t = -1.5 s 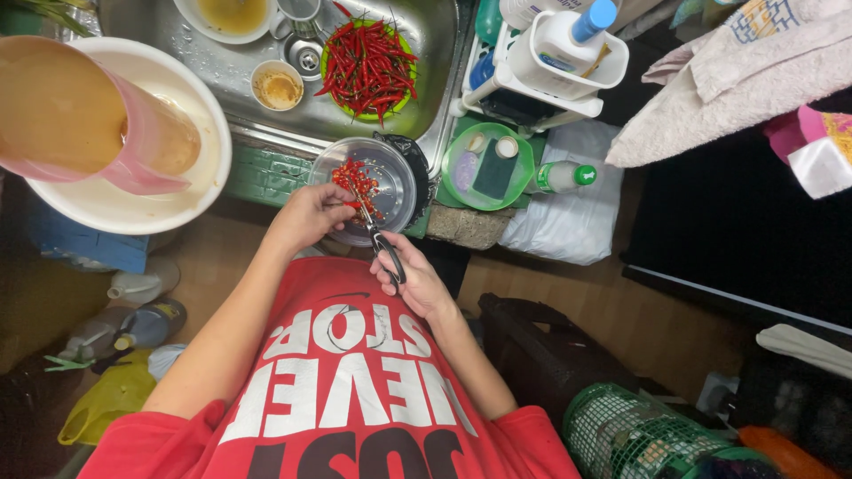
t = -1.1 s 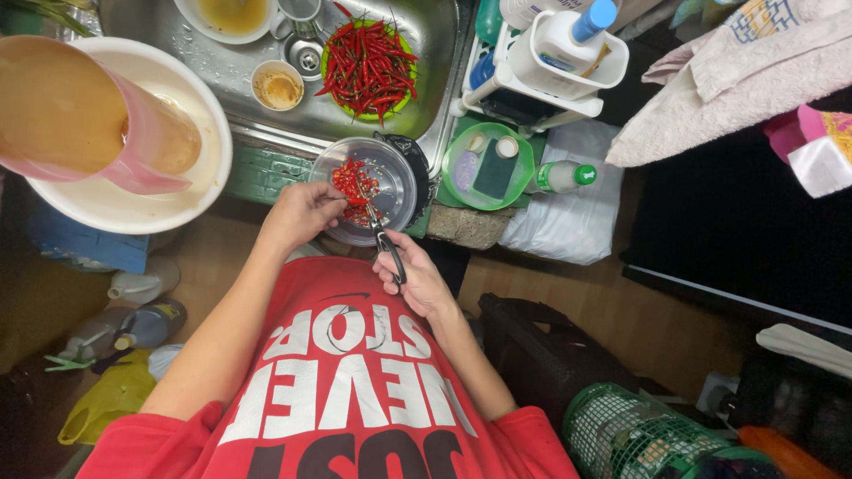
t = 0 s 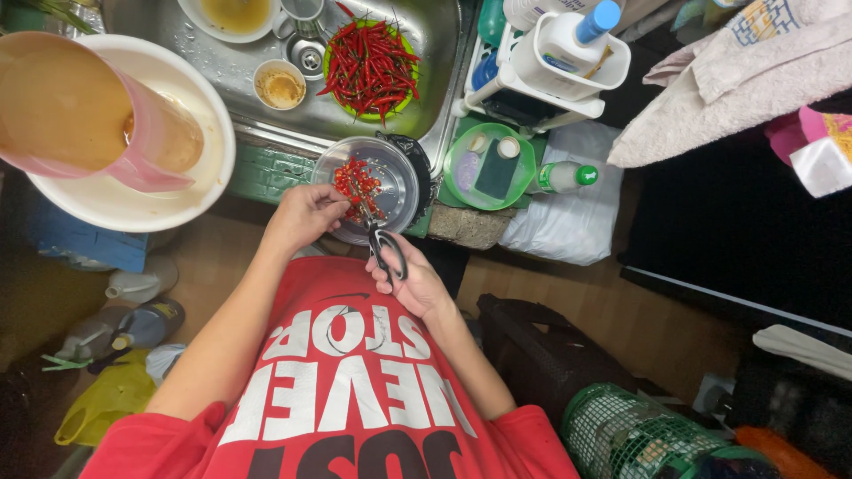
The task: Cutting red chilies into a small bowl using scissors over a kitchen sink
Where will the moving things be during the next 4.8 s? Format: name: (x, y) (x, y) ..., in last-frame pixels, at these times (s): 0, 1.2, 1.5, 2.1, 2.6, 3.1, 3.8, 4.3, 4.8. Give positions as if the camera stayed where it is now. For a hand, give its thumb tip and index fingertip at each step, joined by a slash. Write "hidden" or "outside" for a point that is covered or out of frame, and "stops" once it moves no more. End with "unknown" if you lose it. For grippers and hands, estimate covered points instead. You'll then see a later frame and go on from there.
black-handled scissors: (375, 234) (375, 238) (376, 236) (375, 236) (383, 230) (396, 235) (377, 239) (375, 229) (389, 208)
left hand: (345, 208)/(349, 205) (352, 205)/(354, 200) (357, 202)/(354, 205) (357, 204)/(354, 206) (349, 197)/(352, 192) (194, 272)/(198, 268) outside (87, 302)/(88, 302) (291, 225)/(285, 206)
right hand: (383, 250)/(377, 241) (370, 260)/(376, 235) (368, 262)/(378, 233) (379, 249)/(373, 234) (387, 250)/(384, 233) (394, 248)/(396, 231) (367, 247)/(383, 231) (385, 251)/(385, 222) (401, 230)/(401, 197)

